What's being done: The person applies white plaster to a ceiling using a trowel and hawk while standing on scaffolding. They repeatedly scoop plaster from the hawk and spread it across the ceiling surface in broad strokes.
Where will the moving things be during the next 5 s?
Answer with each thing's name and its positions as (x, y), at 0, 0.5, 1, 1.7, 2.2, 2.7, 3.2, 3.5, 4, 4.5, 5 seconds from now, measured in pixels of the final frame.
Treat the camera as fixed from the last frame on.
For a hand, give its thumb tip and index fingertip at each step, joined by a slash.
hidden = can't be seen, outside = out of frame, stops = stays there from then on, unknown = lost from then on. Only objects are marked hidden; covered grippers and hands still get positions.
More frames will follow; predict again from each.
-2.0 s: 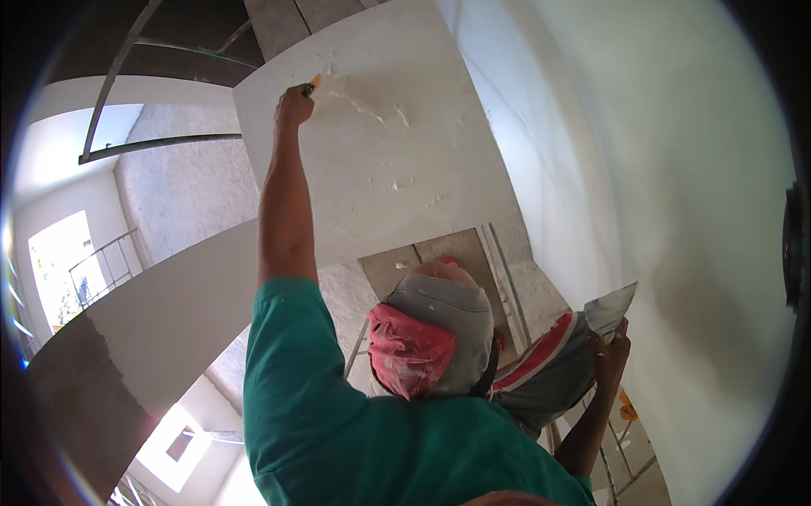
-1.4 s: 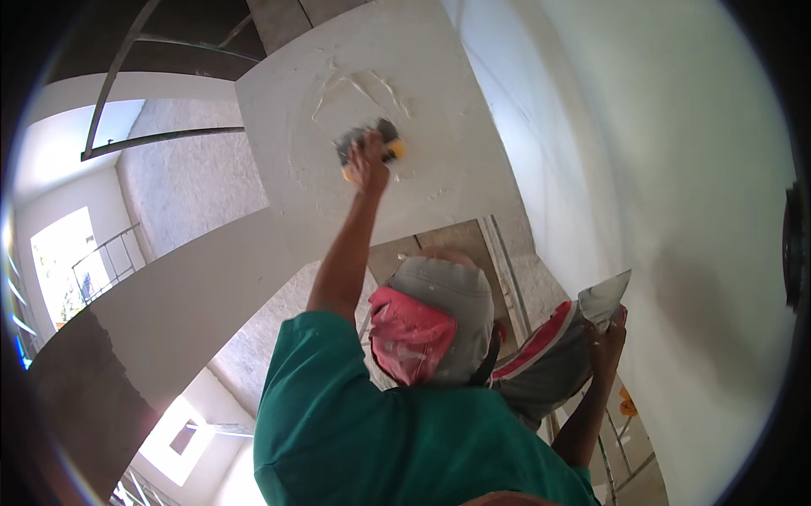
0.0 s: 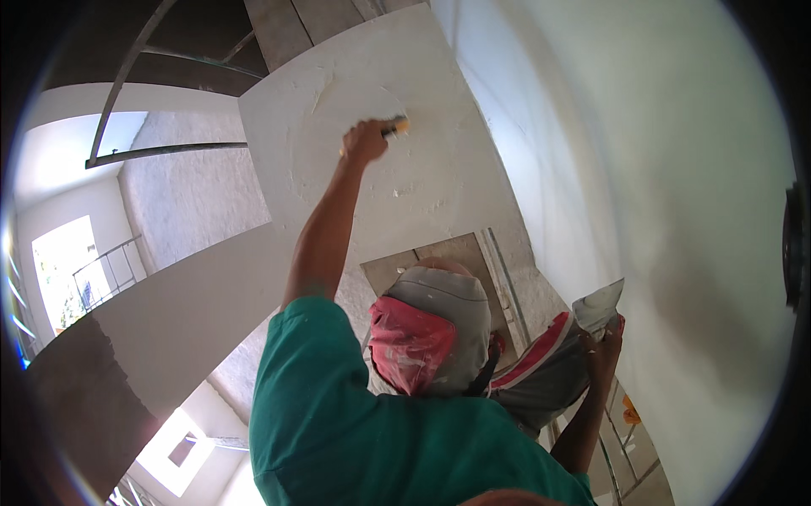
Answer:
wide skimming blade with yellow and black handle: (388, 128) (381, 173) (322, 144) (368, 163) (309, 121) (350, 141) (346, 167) (323, 165) (353, 175) (294, 152) (399, 169)
metal putty knife: (599, 309) (593, 302) (596, 303) (568, 251) (465, 166) (538, 233) (442, 183) (396, 170) (407, 155) (500, 187) (515, 193)
left hand: (374, 134)/(383, 122) (377, 188)/(389, 164) (323, 161)/(325, 146) (360, 178)/(366, 165) (304, 156)/(300, 135) (344, 161)/(352, 142) (337, 185)/(331, 168) (328, 194)/(312, 169) (348, 194)/(356, 170) (302, 166)/(292, 164) (389, 185)/(398, 167)
right hand: (582, 339)/(592, 319) (578, 331)/(586, 317) (582, 331)/(590, 319) (565, 283)/(570, 274) (486, 208)/(492, 197) (542, 264)/(546, 260) (460, 213)/(466, 206) (421, 201)/(427, 197) (435, 184)/(433, 174) (510, 217)/(514, 204) (523, 223)/(528, 212)

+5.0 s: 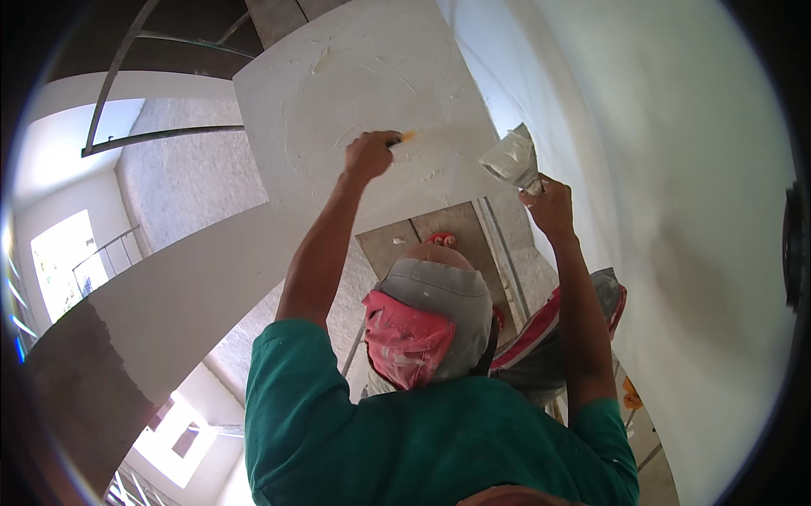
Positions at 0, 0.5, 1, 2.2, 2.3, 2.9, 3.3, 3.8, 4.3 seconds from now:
wide skimming blade with yellow and black handle: (395, 137) (322, 115) (370, 133) (366, 85) (385, 121) (349, 151) (386, 123) (412, 125) (306, 123)
metal putty knife: (513, 159) (413, 125) (437, 118) (569, 201) (568, 193) (494, 172) (477, 135) (494, 125) (636, 156)
left hand: (385, 152)/(395, 135) (323, 150)/(300, 121) (351, 148)/(368, 126) (350, 96)/(359, 84) (370, 135)/(385, 120) (345, 183)/(338, 155) (385, 172)/(381, 142) (392, 134)/(415, 112) (299, 137)/(290, 124)
right hand: (522, 190)/(527, 179) (439, 159)/(440, 149) (462, 152)/(463, 136) (563, 228)/(569, 216) (563, 221)/(569, 210) (502, 206)/(506, 189) (495, 176)/(499, 163) (510, 175)/(514, 156) (635, 223)/(640, 205)

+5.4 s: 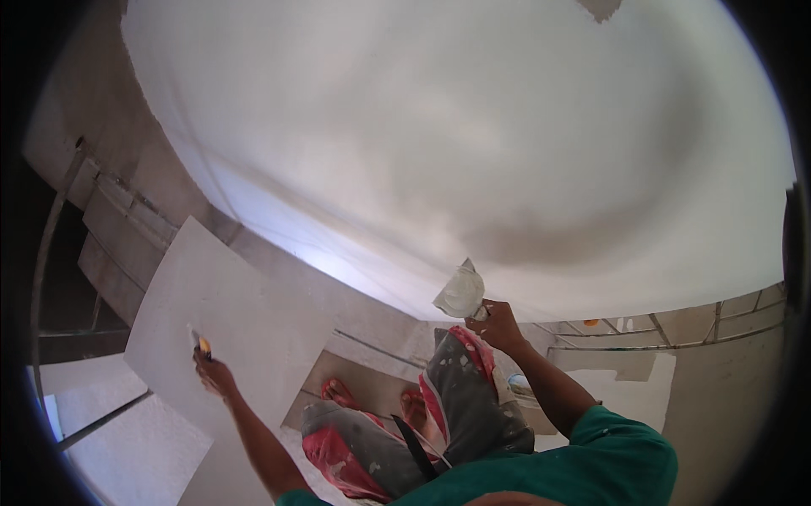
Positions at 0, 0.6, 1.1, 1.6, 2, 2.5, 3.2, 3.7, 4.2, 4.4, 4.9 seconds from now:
wide skimming blade with yellow and black handle: (200, 344) (227, 386) (198, 398) (222, 329) (267, 377) (294, 476) hidden hidden hidden outside (350, 1)
metal putty knife: (461, 292) (439, 297) (453, 304) (458, 300) (487, 297) (644, 227) hidden hidden (636, 339) (636, 428) (602, 486)
left hand: (210, 359)/(198, 349) (237, 397)/(223, 390) (207, 408)/(202, 403) (232, 351)/(211, 335) (273, 401)/(264, 388) outside/(281, 458) unknown
right hand: (468, 320)/(470, 312) (450, 327)/(450, 319) (462, 332)/(463, 325) (465, 331)/(467, 323) (505, 336)/(505, 327) (684, 314)/(648, 287) unknown

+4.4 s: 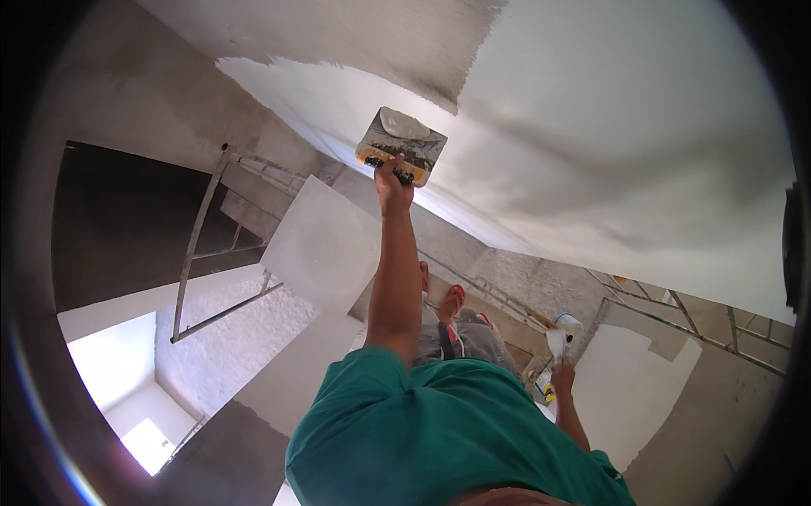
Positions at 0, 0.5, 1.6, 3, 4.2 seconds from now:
wide skimming blade with yellow and black handle: (400, 145) (413, 136) (412, 21) (418, 132) (420, 153)
metal putty knife: (558, 344) (529, 372) (541, 339) (530, 365) (542, 364)
left hand: (400, 159)/(392, 142) (411, 144)/(406, 133) (403, 10)/(401, 13) (413, 133)/(413, 132) (416, 152)/(415, 150)
right hand: (550, 368)/(560, 358) (518, 396)/(528, 389) (532, 361)/(541, 355) (519, 390)/(522, 387) (535, 390)/(536, 384)

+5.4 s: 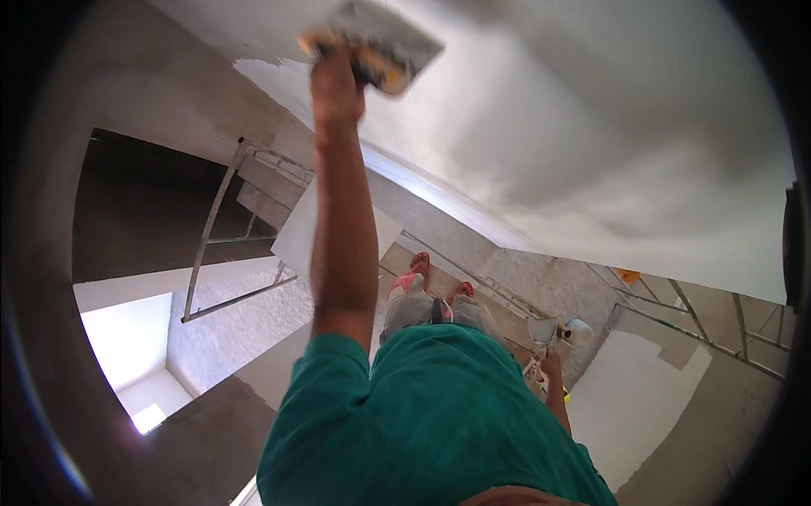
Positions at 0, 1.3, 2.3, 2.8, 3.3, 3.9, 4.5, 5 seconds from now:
wide skimming blade with yellow and black handle: (374, 44) outside (424, 127) (427, 63) outside (411, 125) outside (337, 80)
metal putty knife: (542, 333) (541, 319) (535, 352) (542, 333) (552, 331) (539, 359) (546, 322) (558, 286)
right hand: (533, 357)/(535, 353) (533, 345)/(534, 341) (524, 379)/(526, 375) (533, 358)/(533, 353) (543, 354)/(544, 351) (528, 385)/(530, 380) (539, 349)/(539, 342) (552, 315)/(558, 312)

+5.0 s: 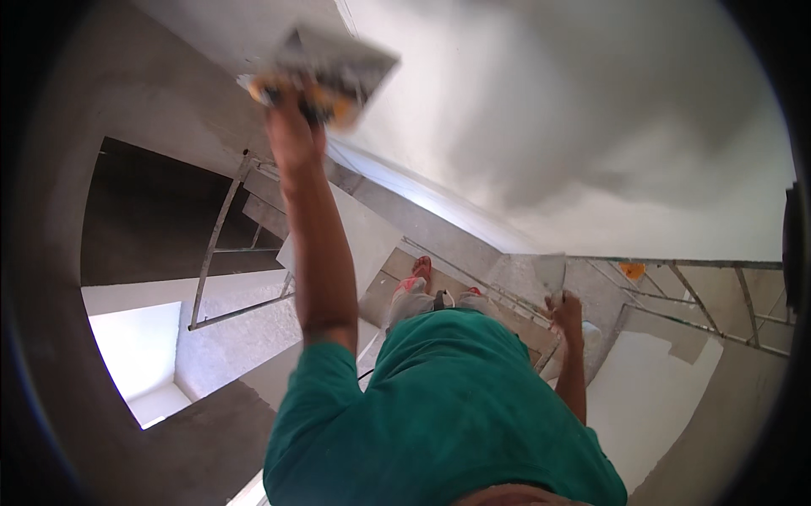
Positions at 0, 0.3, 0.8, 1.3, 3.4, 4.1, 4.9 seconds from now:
wide skimming blade with yellow and black handle: (326, 76) (371, 168) (414, 189) (392, 201) outside outside (369, 10)
metal putty knife: (551, 273) (484, 194) (458, 173) (468, 130) (540, 258) (521, 252) (532, 262)
left hand: (293, 80)/(293, 67) (366, 186)/(354, 166) (416, 214)/(417, 172) (375, 214)/(369, 190) unknown
right hand: (547, 302)/(553, 300) (501, 231)/(508, 199) (485, 210)/(488, 169) (479, 176)/(493, 144) (522, 286)/(542, 268) (511, 279)/(520, 279) (518, 288)/(529, 287)

